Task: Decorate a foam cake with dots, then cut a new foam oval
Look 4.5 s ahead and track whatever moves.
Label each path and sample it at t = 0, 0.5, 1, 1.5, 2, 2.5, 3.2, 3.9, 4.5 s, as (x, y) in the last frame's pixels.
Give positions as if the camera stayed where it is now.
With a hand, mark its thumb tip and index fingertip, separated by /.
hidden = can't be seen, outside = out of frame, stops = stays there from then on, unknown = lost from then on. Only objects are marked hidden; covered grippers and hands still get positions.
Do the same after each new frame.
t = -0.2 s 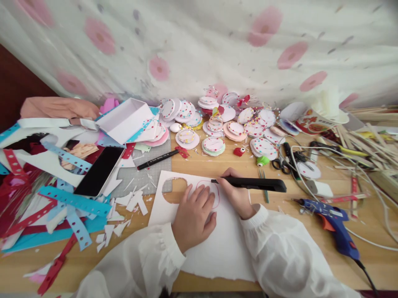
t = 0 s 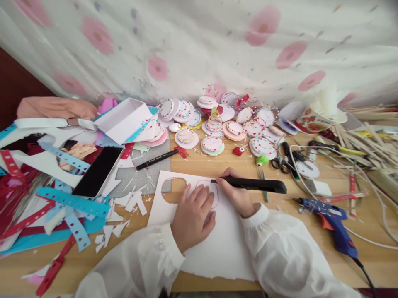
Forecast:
black utility knife: (250, 184) (252, 184) (254, 189) (254, 190) (254, 190) (252, 191) (251, 194) (253, 192) (255, 193)
left hand: (214, 212)/(216, 196) (214, 212)/(216, 196) (213, 211)/(216, 196) (213, 211)/(216, 196) (213, 210)/(216, 195) (216, 215)/(216, 196) (223, 229)/(215, 196) (226, 221)/(216, 190) unknown

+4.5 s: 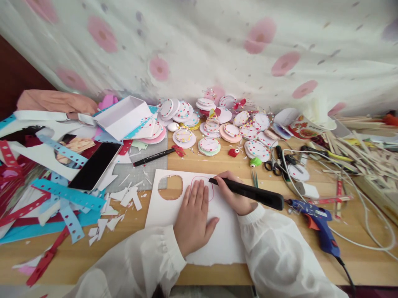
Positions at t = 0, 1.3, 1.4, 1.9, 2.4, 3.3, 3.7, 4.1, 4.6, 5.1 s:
black utility knife: (246, 191) (242, 193) (242, 193) (245, 195) (248, 202) (248, 207) (245, 215) (247, 222) (249, 196) (245, 179)
right hand: (218, 178)/(216, 181) (216, 179)/(217, 185) (216, 179)/(218, 185) (217, 181)/(217, 187) (220, 184)/(220, 190) (219, 187)/(219, 195) (219, 192)/(220, 198) (220, 195)/(220, 201) (221, 189)/(221, 190) (231, 169)/(237, 183)

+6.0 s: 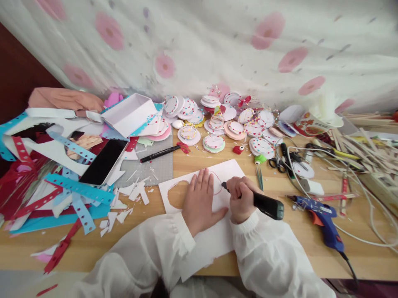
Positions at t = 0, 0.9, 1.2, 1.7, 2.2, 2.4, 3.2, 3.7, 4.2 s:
black utility knife: (251, 198) (249, 205) (321, 210) (296, 180) (243, 182) (236, 193) (224, 206) (224, 205) (228, 206)
left hand: (228, 207)/(213, 175) (226, 206)/(213, 175) (226, 211)/(217, 178) (223, 212)/(216, 175) (207, 201)/(202, 168) (207, 201)/(200, 168) (206, 198)/(198, 169) stops
right hand: (238, 182)/(241, 199) (235, 186)/(238, 202) (303, 188)/(299, 204) (306, 165)/(288, 168) (223, 174)/(223, 167) (210, 182)/(213, 175) (204, 187)/(206, 185) (203, 186)/(205, 187) (204, 190)/(206, 189)

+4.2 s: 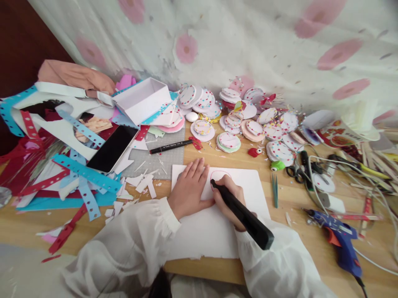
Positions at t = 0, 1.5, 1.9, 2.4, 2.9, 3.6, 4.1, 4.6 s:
black utility knife: (241, 212) (248, 212) (251, 212) (251, 213) (253, 215) (254, 217) (252, 214) (249, 231)
white foam sheet with oval cutout: (215, 209) (214, 211) (214, 211) (214, 211) (214, 210) (212, 214) (208, 217) (207, 221)
right hand: (215, 191)/(218, 190) (218, 196)/(220, 195) (220, 197)/(223, 197) (219, 197)/(222, 196) (221, 201)/(224, 199) (222, 207)/(223, 204) (222, 209)/(221, 206) (220, 214)/(218, 209)

